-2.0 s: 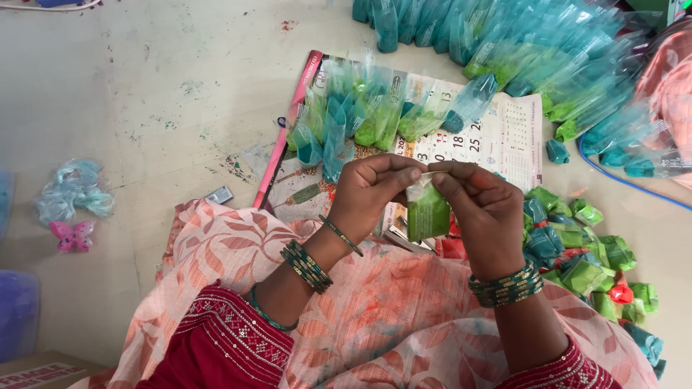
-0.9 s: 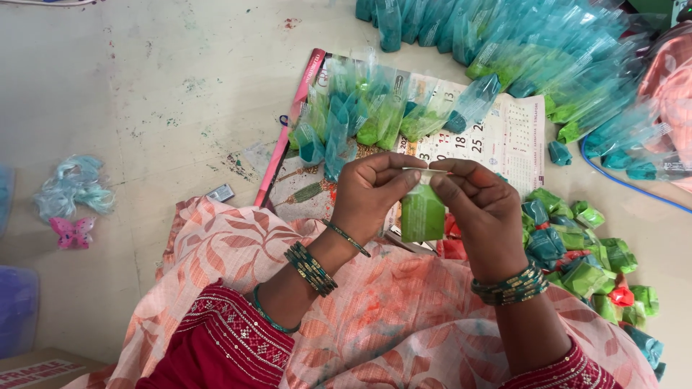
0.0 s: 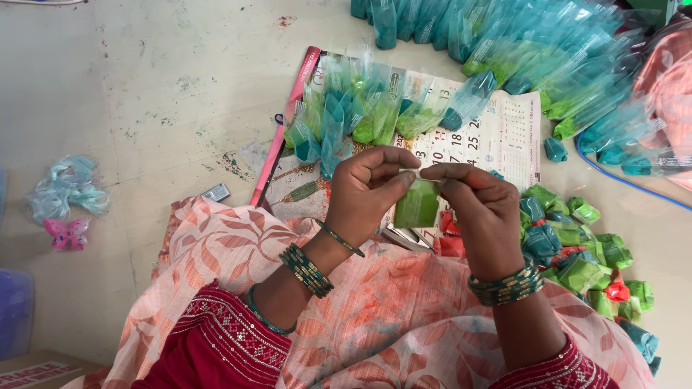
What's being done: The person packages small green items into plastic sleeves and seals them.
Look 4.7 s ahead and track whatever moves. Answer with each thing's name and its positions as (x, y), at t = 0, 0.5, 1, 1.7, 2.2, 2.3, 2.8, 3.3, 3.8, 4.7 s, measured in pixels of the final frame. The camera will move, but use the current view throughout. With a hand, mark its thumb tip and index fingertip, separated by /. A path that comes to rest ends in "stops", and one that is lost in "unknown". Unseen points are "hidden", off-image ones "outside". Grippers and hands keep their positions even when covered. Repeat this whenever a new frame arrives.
green powder packet in clear plastic: (416, 203) (406, 193) (418, 195) (424, 206) (422, 189) (425, 191) (418, 194) (423, 185) (427, 187) (421, 188)
left hand: (410, 177)/(415, 163) (405, 176)/(413, 161) (392, 165)/(391, 150) (384, 170)/(386, 159) (384, 169)/(386, 159) (385, 169)/(387, 158) (382, 175)/(387, 163) (385, 176)/(390, 165) (384, 178)/(388, 168) (383, 178)/(388, 171)
right hand: (447, 184)/(429, 176) (426, 186)/(424, 181) (429, 184)/(431, 183) (441, 188)/(442, 188) (440, 175)/(441, 176) (438, 188)/(437, 188) (434, 180)/(436, 182) (439, 171)/(439, 174) (443, 181)/(443, 180) (440, 182)/(440, 179)

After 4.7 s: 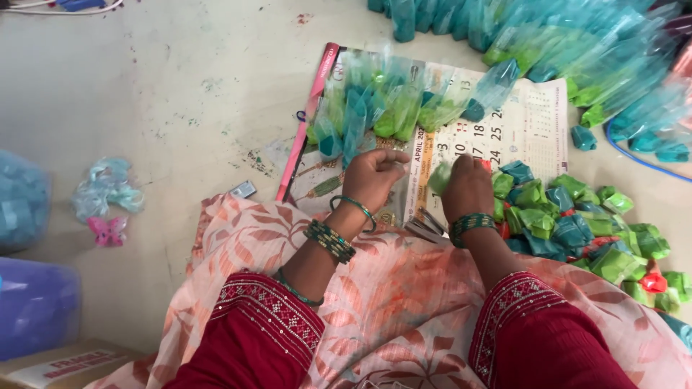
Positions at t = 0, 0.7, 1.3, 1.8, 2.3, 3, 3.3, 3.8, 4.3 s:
green powder packet in clear plastic: (439, 178) (438, 183) (435, 178) (433, 182) (431, 186) (432, 215) (431, 206) (425, 203) (438, 205)
left hand: (403, 169)/(408, 162) (406, 170)/(410, 161) (404, 170)/(408, 162) (406, 169)/(409, 161) (404, 169)/(407, 161) (439, 188)/(440, 197) (433, 179)/(439, 182) (424, 166)/(426, 182) (431, 181)/(435, 181)
right hand: (457, 172)/(458, 169) (456, 180)/(455, 179) (452, 169)/(451, 172) (452, 173)/(452, 178) (448, 183)/(448, 183) (456, 193)/(458, 190) (457, 181)/(453, 175) (446, 193)/(439, 178) (456, 187)/(446, 176)

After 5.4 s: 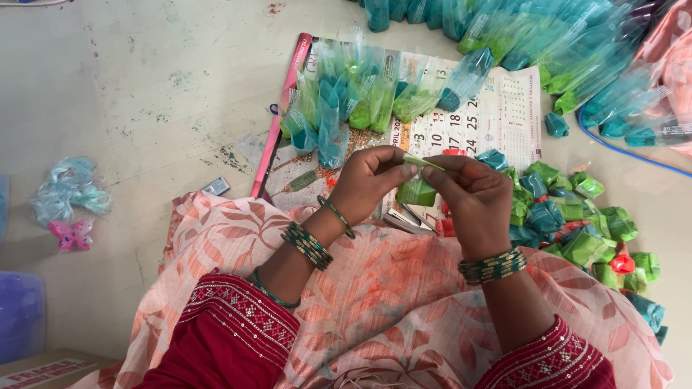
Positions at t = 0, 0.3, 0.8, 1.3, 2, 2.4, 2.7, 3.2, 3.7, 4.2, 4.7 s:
green powder packet in clear plastic: (416, 187) (413, 189) (406, 191) (403, 189) (401, 189) (409, 185) (405, 189) (409, 186) (413, 182) stops
left hand: (411, 170)/(413, 168) (405, 161)/(410, 164) (403, 166)/(408, 166) (395, 161)/(402, 165) (394, 154)/(409, 161) (406, 157)/(415, 167) stops
right hand: (431, 174)/(430, 161) (432, 171)/(427, 158) (429, 175)/(425, 160) (429, 179)/(421, 165) (426, 183)/(416, 165) (437, 174)/(432, 157) (429, 180)/(422, 163) (432, 179)/(422, 162) (454, 158)/(430, 155) (438, 172)/(429, 163) (434, 177)/(430, 167)

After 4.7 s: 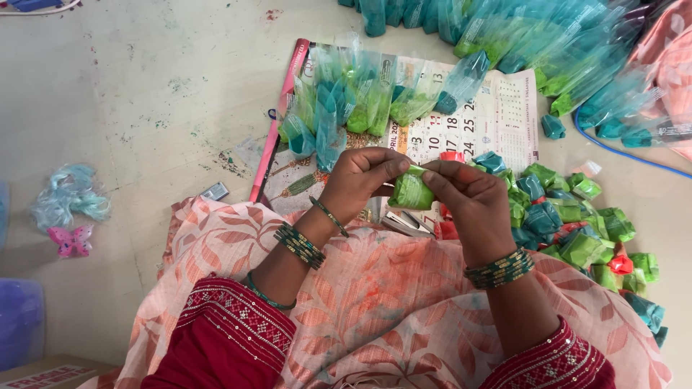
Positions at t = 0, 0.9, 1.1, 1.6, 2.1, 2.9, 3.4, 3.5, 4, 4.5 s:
green powder packet in clear plastic: (412, 189) (407, 190) (403, 186) (402, 188) (403, 191) (415, 181) (410, 184) (412, 182) (400, 176) (401, 172)
left hand: (401, 163)/(409, 163) (406, 167)/(411, 169) (401, 168)/(403, 167) (398, 163)/(407, 171) (407, 167)/(404, 170) (413, 167)/(412, 161) (418, 180)/(416, 172) (419, 181)/(416, 174) (416, 179)/(413, 171) (417, 171)/(418, 165)
right hand: (430, 179)/(426, 169) (429, 176)/(426, 165) (425, 180)/(421, 170) (423, 181)/(422, 173) (418, 190)/(414, 179) (440, 174)/(433, 164) (425, 191)/(425, 184) (423, 195)/(424, 183) (416, 190)/(421, 183) (419, 189)/(420, 184)

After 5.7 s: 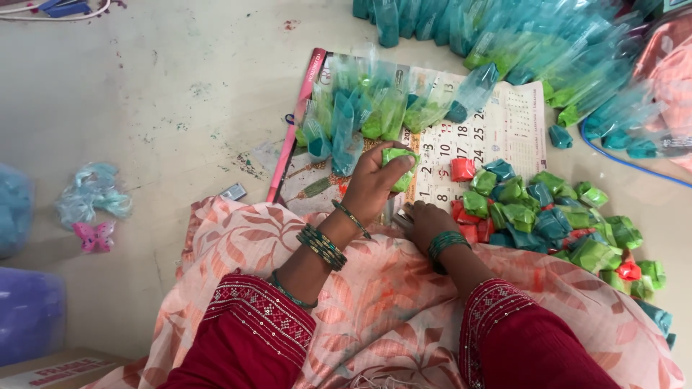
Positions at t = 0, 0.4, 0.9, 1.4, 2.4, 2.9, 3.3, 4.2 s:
green powder packet in clear plastic: (399, 165) (392, 158) (412, 169) (421, 168) (411, 172) (384, 166) (461, 179) (595, 228)
small metal stapler: (403, 220) (424, 190) (433, 200) (434, 197) (427, 196) (407, 225) (416, 230) (416, 230)
teal powder packet in clear plastic: (345, 156) (345, 156) (345, 156) (345, 156) (345, 156) (345, 156) (345, 156) (351, 169)
left hand: (409, 158)/(413, 154) (399, 154)/(404, 150) (419, 170)/(421, 168) (419, 174)/(426, 174) (402, 157)/(404, 161) (371, 145)/(377, 151) (394, 168)/(396, 172) (323, 166)/(329, 169)
right hand: (398, 221)/(416, 214) (424, 186)/(418, 175) (424, 216)/(421, 192) (422, 213)/(419, 189) (412, 203)/(418, 183) (398, 225)/(420, 221) (471, 191)/(478, 190) (366, 165)/(367, 162)

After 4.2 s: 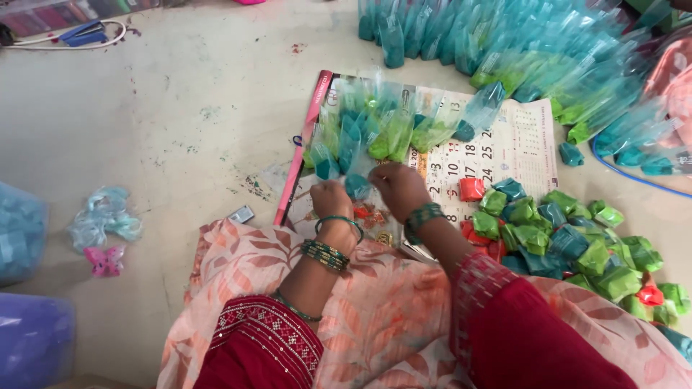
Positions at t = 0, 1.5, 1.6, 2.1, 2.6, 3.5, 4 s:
teal powder packet in clear plastic: (357, 184) (458, 199) (465, 196) (468, 195) (441, 194) (446, 171) (444, 172)
left hand: (328, 179)/(334, 182) (417, 198)/(417, 191) (422, 198)/(426, 192) (425, 203)/(427, 197) (413, 191)/(417, 195) (407, 188)/(410, 171) (426, 192)/(417, 173)
right hand: (371, 179)/(371, 176) (452, 192)/(459, 189) (459, 187)/(464, 181) (467, 190)/(473, 185) (511, 179)/(520, 166) (441, 198)/(443, 192) (437, 204)/(437, 197)

